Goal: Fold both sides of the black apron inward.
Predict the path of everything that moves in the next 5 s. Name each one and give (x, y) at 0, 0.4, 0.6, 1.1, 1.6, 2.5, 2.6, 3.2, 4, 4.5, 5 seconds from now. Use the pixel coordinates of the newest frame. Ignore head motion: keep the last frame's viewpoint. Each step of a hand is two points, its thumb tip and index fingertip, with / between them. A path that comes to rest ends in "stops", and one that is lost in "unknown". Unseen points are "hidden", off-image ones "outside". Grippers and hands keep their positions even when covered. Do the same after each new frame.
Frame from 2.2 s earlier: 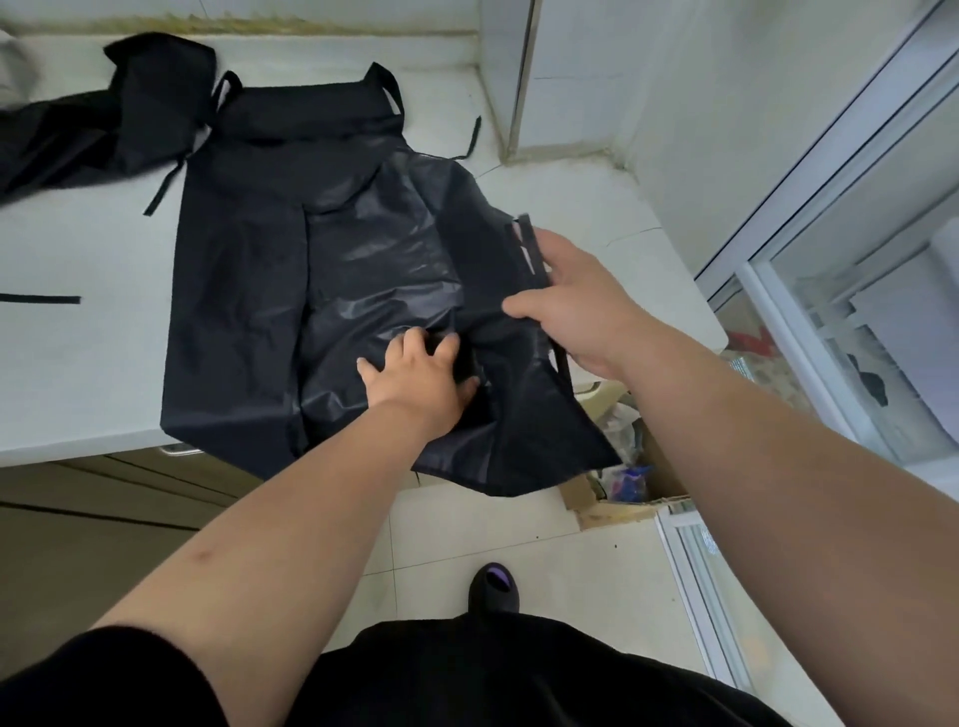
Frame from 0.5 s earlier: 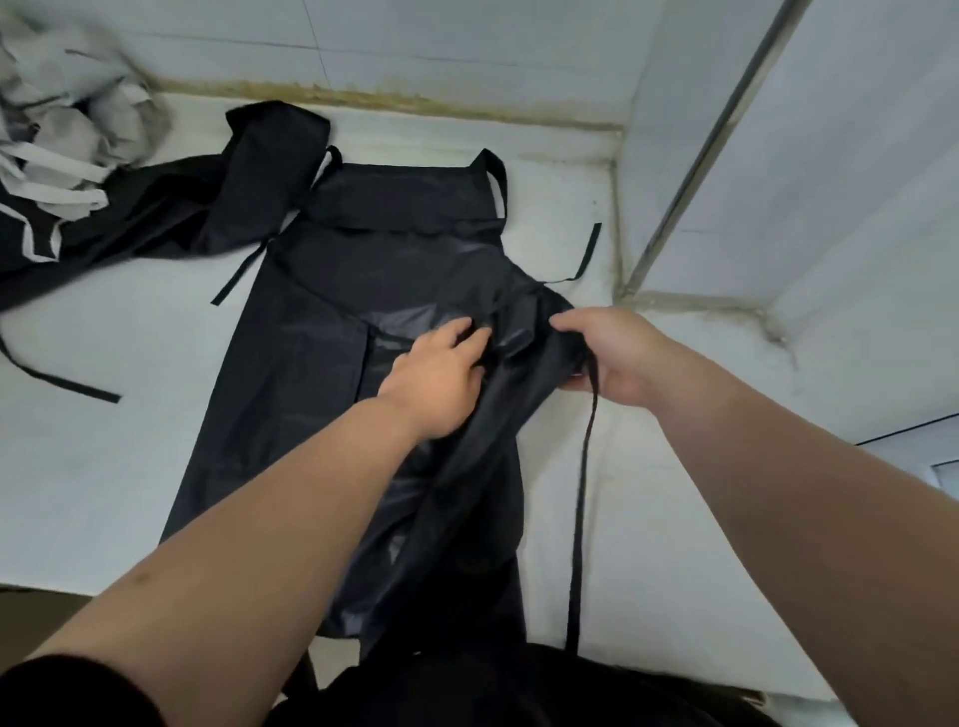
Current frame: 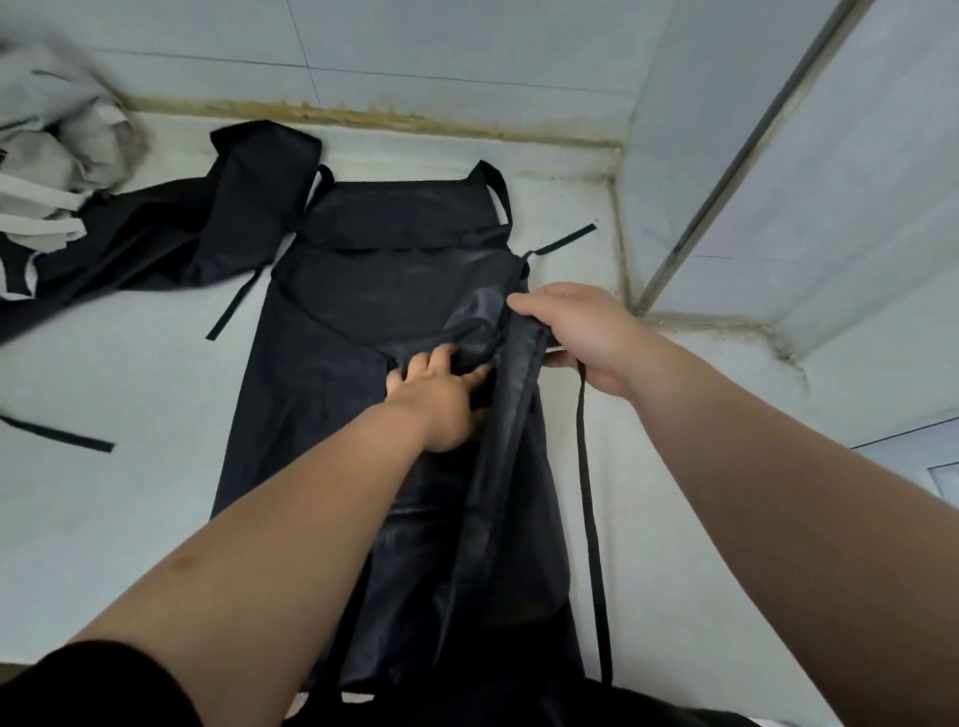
black apron with yellow print: (412, 382) (399, 408) (386, 410) (404, 418) (400, 431) (367, 565) (366, 569) (384, 525) (368, 544) (369, 516) (370, 525)
left hand: (488, 404)/(490, 360) (359, 325)/(361, 293) (364, 380)/(340, 316) (390, 410)/(379, 424) (403, 457)/(373, 452) (348, 667)/(344, 671) (339, 673)/(334, 675) (527, 582)/(560, 591) (363, 603)/(355, 554) (326, 645)/(309, 635) (320, 685)/(312, 671)
right hand: (500, 303)/(514, 319) (415, 341)/(417, 355) (403, 378)/(400, 383) (459, 403)/(458, 351) (445, 443)/(459, 370) (514, 691)/(501, 680) (522, 687)/(515, 696) (527, 685)/(527, 713) (514, 637)/(539, 696) (395, 664)/(435, 589) (394, 661)/(433, 588)

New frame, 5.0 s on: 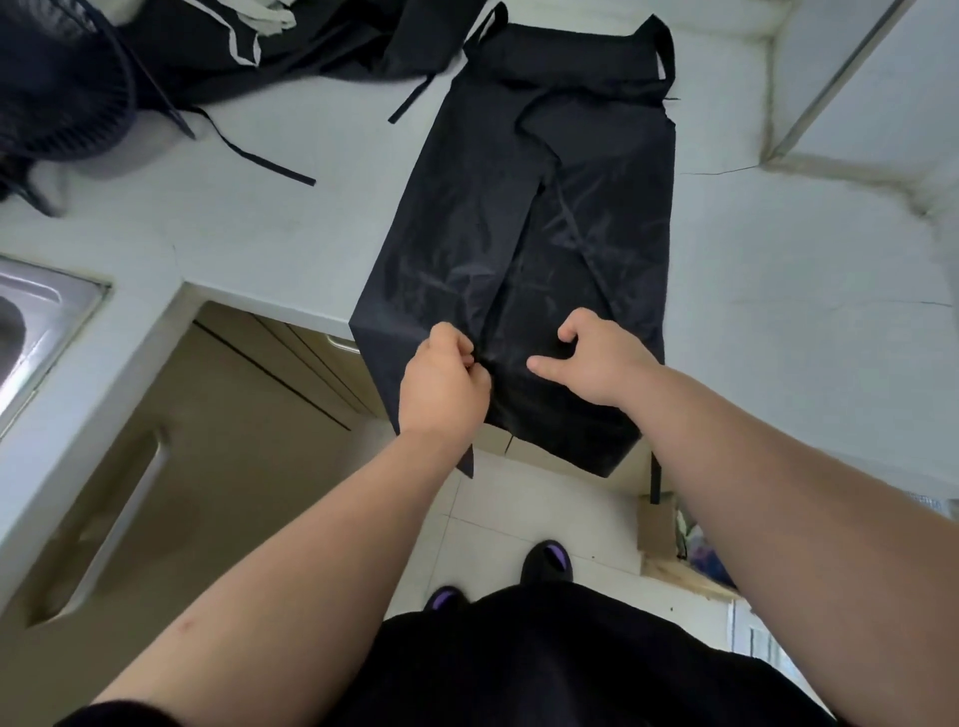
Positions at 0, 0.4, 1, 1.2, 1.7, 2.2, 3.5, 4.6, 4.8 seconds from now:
black apron with yellow print: (532, 240) (537, 238) (541, 235) (540, 233) (538, 206) stops
left hand: (470, 359)/(467, 345) (488, 388)/(496, 379) (509, 315)/(496, 302) (511, 313)/(504, 305) (494, 194)/(507, 189) (517, 187)/(519, 165) (422, 116)/(432, 131) (507, 194)/(495, 157) (499, 192)/(486, 151)
right hand: (528, 356)/(559, 327) (518, 359)/(550, 319) (566, 314)/(608, 273) (581, 294)/(609, 294) (585, 174)/(599, 175) (546, 171)/(578, 167) (593, 178)/(595, 162) (661, 166)/(656, 162) (721, 170)/(710, 176)

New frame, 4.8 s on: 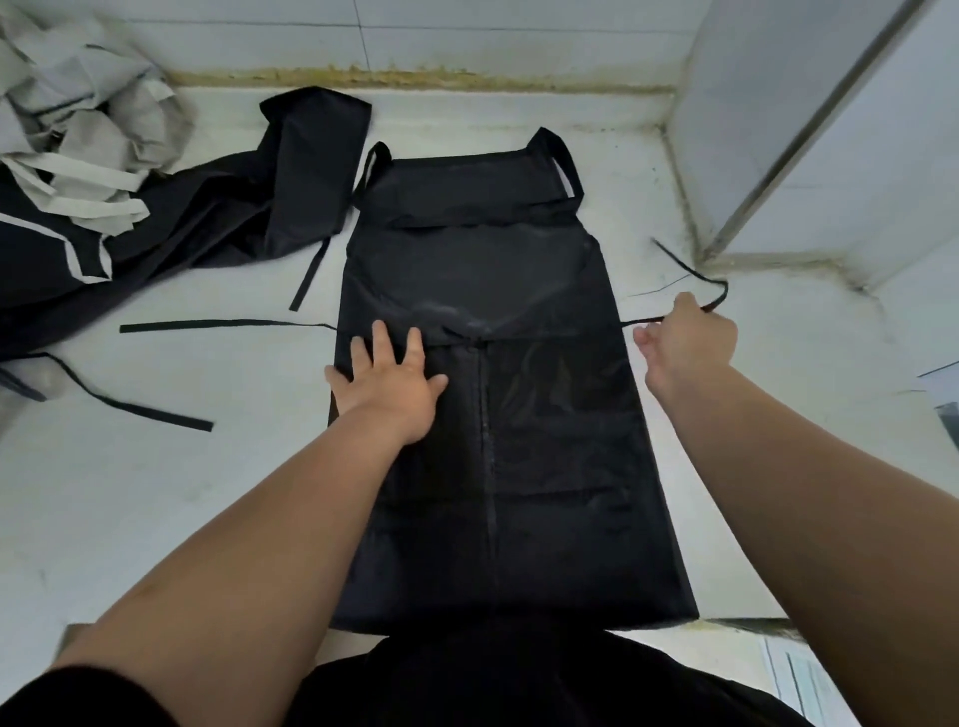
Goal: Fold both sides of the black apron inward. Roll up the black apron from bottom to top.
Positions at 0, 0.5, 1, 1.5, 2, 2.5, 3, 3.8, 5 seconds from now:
black apron with yellow print: (487, 375) (485, 402) (485, 444) (478, 456) (480, 474) (487, 498) (482, 582) (473, 647) (466, 576)
left hand: (438, 367)/(410, 319) (416, 447)/(398, 413) (410, 563)/(364, 511) (425, 571)/(385, 506) (312, 647)/(288, 618) (370, 651)/(366, 641) outside outside outside
right hand: (667, 304)/(659, 312) (591, 388)/(591, 360) (551, 527)/(591, 459) (529, 556)/(561, 496) (643, 627)/(692, 597) (616, 638)/(627, 623) outside/(634, 715) outside outside/(678, 721)

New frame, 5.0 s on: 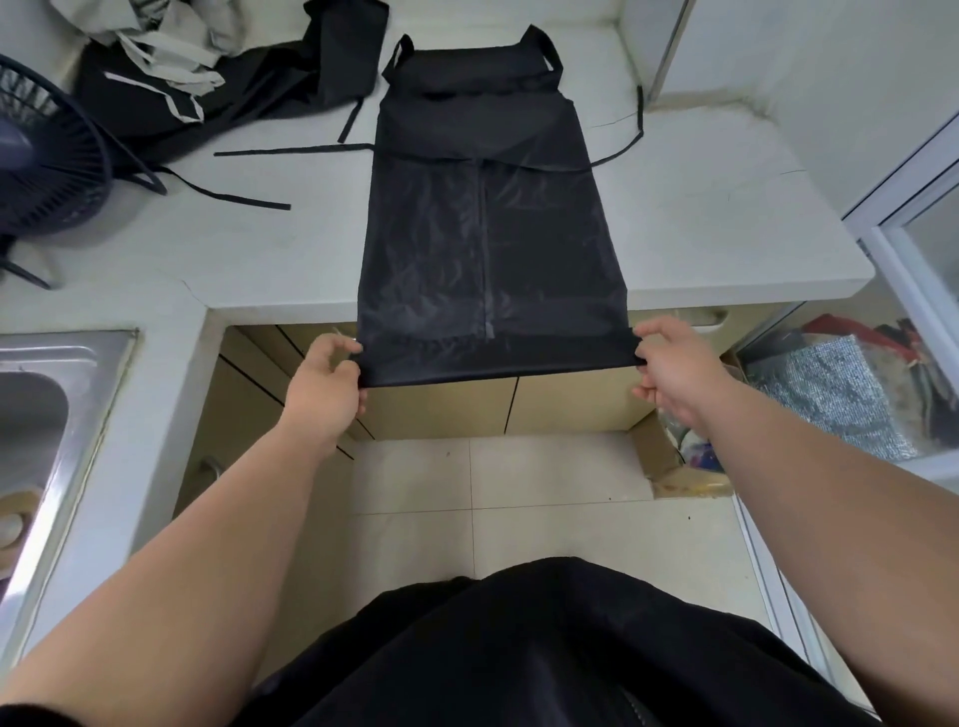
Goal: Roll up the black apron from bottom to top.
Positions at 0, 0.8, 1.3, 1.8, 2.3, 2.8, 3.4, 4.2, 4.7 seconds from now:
black apron with yellow print: (485, 217) (485, 191) (486, 191) (492, 182) (487, 163) (486, 164) (484, 164) (478, 142) (468, 148)
left hand: (341, 366)/(360, 353) (349, 291)/(357, 307) (363, 290)/(364, 317) (363, 304)/(367, 289) (365, 297)/(376, 283) (366, 260)/(364, 290) (482, 289)/(451, 238) (436, 231)/(429, 242) (386, 225)/(367, 204)
right hand: (642, 350)/(630, 338) (624, 287)/(620, 312) (613, 284)/(624, 307) (625, 270)/(625, 272) (621, 276)/(614, 274) (625, 247)/(641, 253) (529, 278)/(549, 233) (572, 217)/(580, 228) (561, 205)/(591, 176)

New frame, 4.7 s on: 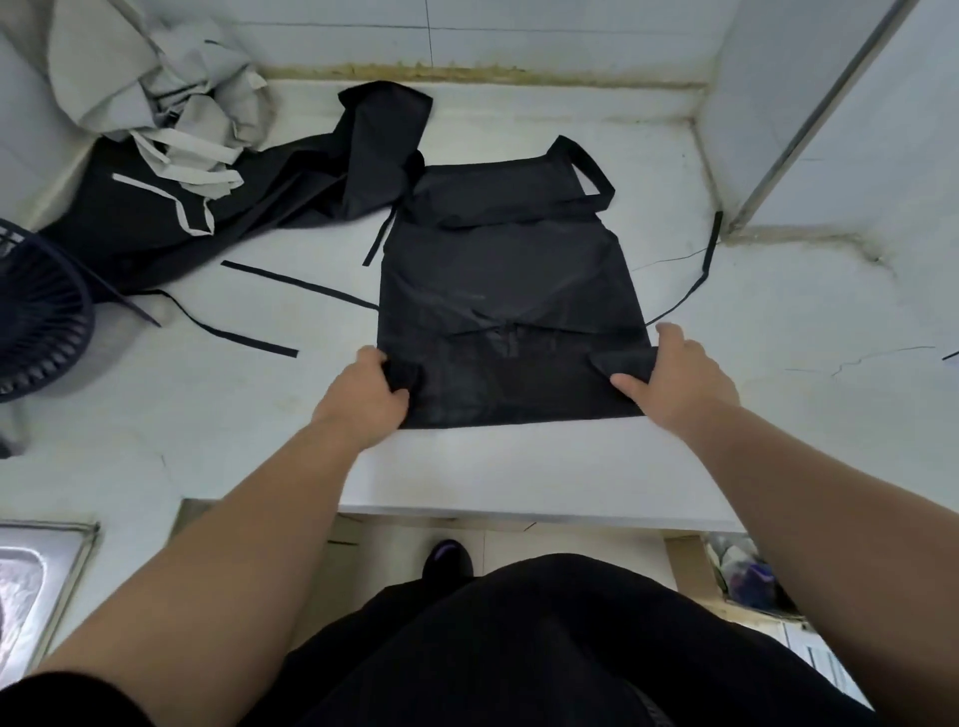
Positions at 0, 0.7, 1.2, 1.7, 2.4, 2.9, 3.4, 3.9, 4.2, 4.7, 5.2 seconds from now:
black apron with yellow print: (509, 300) (505, 308) (507, 304) (500, 307) (508, 309) (510, 300) (505, 273) (501, 271) (499, 274) (512, 295) (529, 338)
left hand: (403, 389)/(384, 357) (462, 413)/(440, 362) (446, 386)/(453, 319) (412, 347)/(391, 325) (427, 372)/(426, 350) (461, 432)/(448, 370) (409, 333)/(402, 332) (429, 337)/(436, 267) (498, 376)/(471, 310) (464, 379)/(472, 344) (445, 368)/(446, 332)
right hand: (617, 373)/(656, 336) (563, 400)/(587, 355) (561, 381)/(568, 333) (577, 350)/(587, 327) (604, 351)/(617, 310) (562, 401)/(571, 379) (624, 336)/(622, 329) (563, 316)/(569, 283) (528, 376)/(553, 306) (546, 369)/(579, 357) (615, 366)/(624, 340)

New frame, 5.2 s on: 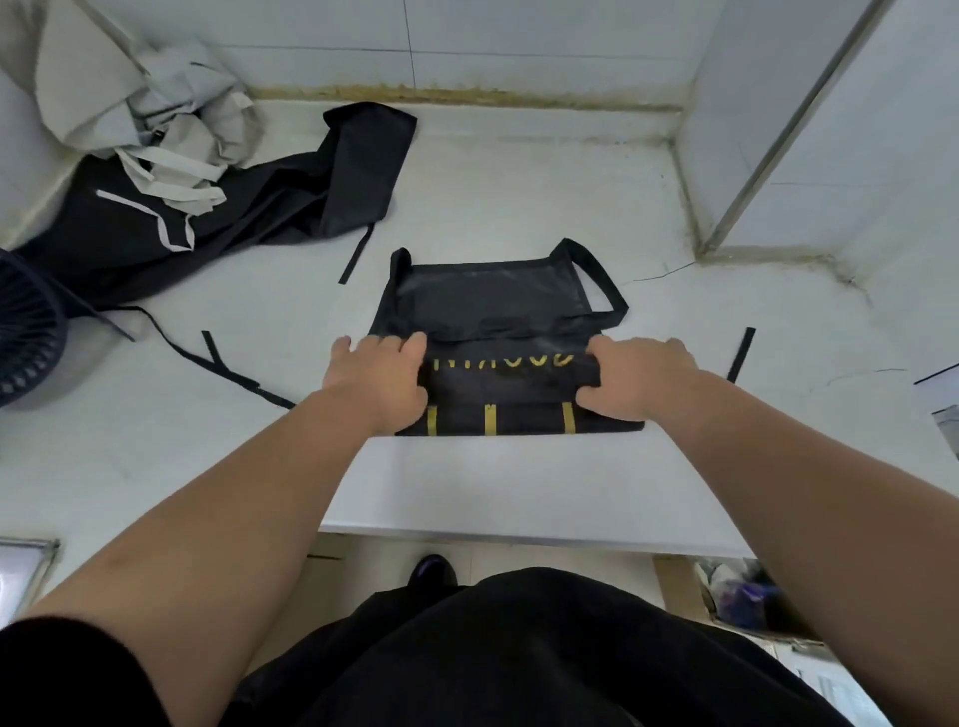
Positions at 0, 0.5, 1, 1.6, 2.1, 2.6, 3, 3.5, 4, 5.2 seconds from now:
black apron with yellow print: (499, 357) (488, 354) (483, 358) (481, 342) (485, 360) (485, 357) (480, 339) (475, 325) (482, 327) (490, 299)
left hand: (414, 386)/(418, 349) (449, 403)/(431, 353) (407, 338)/(417, 294) (414, 181)/(383, 124) (441, 309)/(451, 293) (494, 449)/(473, 361) (429, 384)/(462, 380) (435, 349)/(463, 302) (471, 355)/(459, 305) (464, 274)/(430, 284)
right hand: (584, 386)/(595, 359) (529, 388)/(549, 351) (572, 341)/(565, 310) (541, 166)/(527, 91) (498, 305)/(511, 288) (482, 416)/(494, 368) (494, 397)/(505, 384) (527, 341)/(507, 293) (486, 372)/(519, 306) (516, 280)/(548, 276)

